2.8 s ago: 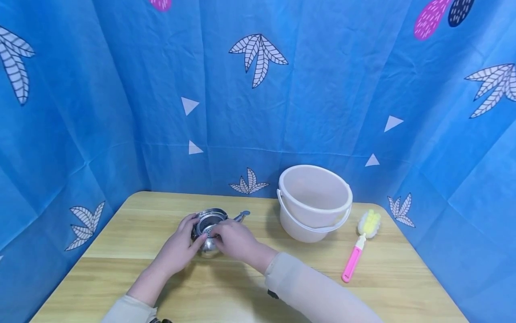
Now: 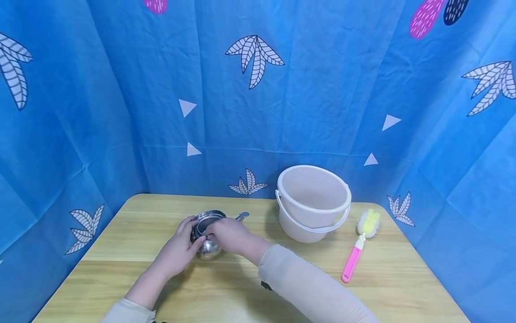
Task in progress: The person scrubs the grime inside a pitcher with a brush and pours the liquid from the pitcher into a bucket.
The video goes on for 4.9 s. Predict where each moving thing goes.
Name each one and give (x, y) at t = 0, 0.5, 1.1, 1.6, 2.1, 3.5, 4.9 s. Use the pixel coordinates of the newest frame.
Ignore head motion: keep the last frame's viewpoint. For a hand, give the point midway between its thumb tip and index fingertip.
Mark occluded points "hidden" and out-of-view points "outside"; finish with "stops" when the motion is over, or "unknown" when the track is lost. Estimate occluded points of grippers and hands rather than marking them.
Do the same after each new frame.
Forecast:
metal tea strainer cup: (209, 227) (210, 227) (211, 225) (211, 224) (212, 224) (218, 227) (233, 240)
right hand: (204, 240) (203, 237) (203, 235) (202, 233) (204, 232) (210, 241) (231, 255)

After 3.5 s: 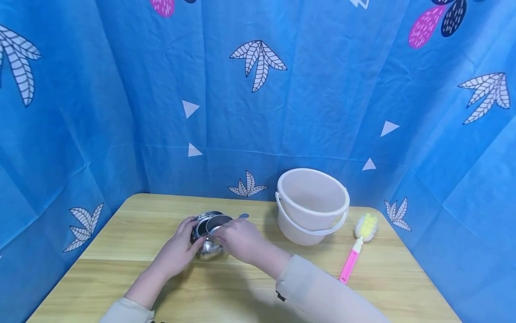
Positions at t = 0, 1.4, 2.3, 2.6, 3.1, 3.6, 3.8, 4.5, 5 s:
metal tea strainer cup: (218, 227) (234, 241) (245, 251) (246, 254) (252, 259) (255, 268) (256, 270) (257, 278) (259, 281)
right hand: (211, 241) (231, 256) (243, 266) (248, 270) (255, 278) (258, 286) (259, 288) (261, 298) (262, 300)

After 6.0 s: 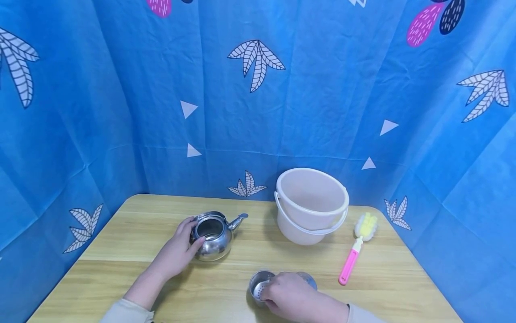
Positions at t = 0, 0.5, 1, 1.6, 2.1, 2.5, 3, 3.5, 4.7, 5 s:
right hand: (265, 306) (265, 309) (263, 310) (265, 308) (270, 307) (275, 303) (282, 291) (295, 283) (317, 266) (322, 264)

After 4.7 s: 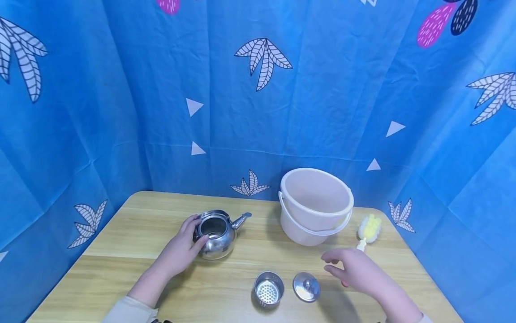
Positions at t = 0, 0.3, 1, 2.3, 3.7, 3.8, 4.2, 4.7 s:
right hand: (321, 267) (327, 265) (335, 263) (345, 260) (352, 259) stops

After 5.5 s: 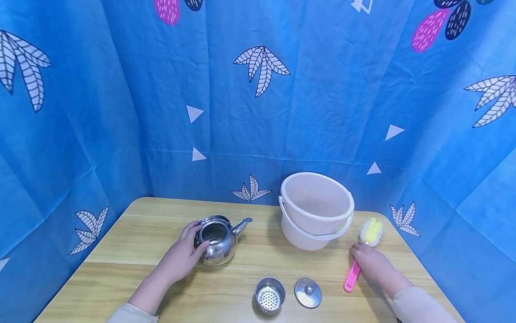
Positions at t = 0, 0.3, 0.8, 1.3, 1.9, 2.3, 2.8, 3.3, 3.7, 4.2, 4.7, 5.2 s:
pink-handled sponge brush: (362, 254) (361, 253) (359, 252) (358, 251) (357, 248) (357, 248) (356, 247) (355, 246) (354, 244) (350, 243) (348, 241) (344, 239)
right hand: (354, 258) (353, 258) (350, 259) (351, 251) (347, 249) (347, 250) (344, 249) (342, 247) (340, 246) (338, 244) (338, 242) (334, 238)

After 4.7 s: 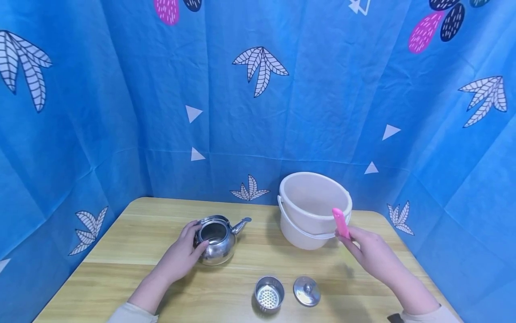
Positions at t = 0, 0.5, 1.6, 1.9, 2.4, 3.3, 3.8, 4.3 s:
pink-handled sponge brush: (346, 239) (342, 237) (325, 222) (318, 216) (305, 205) (285, 198) (270, 196) (257, 194)
right hand: (336, 240) (332, 236) (315, 223) (307, 217) (294, 205) (275, 197) (258, 195) (246, 193)

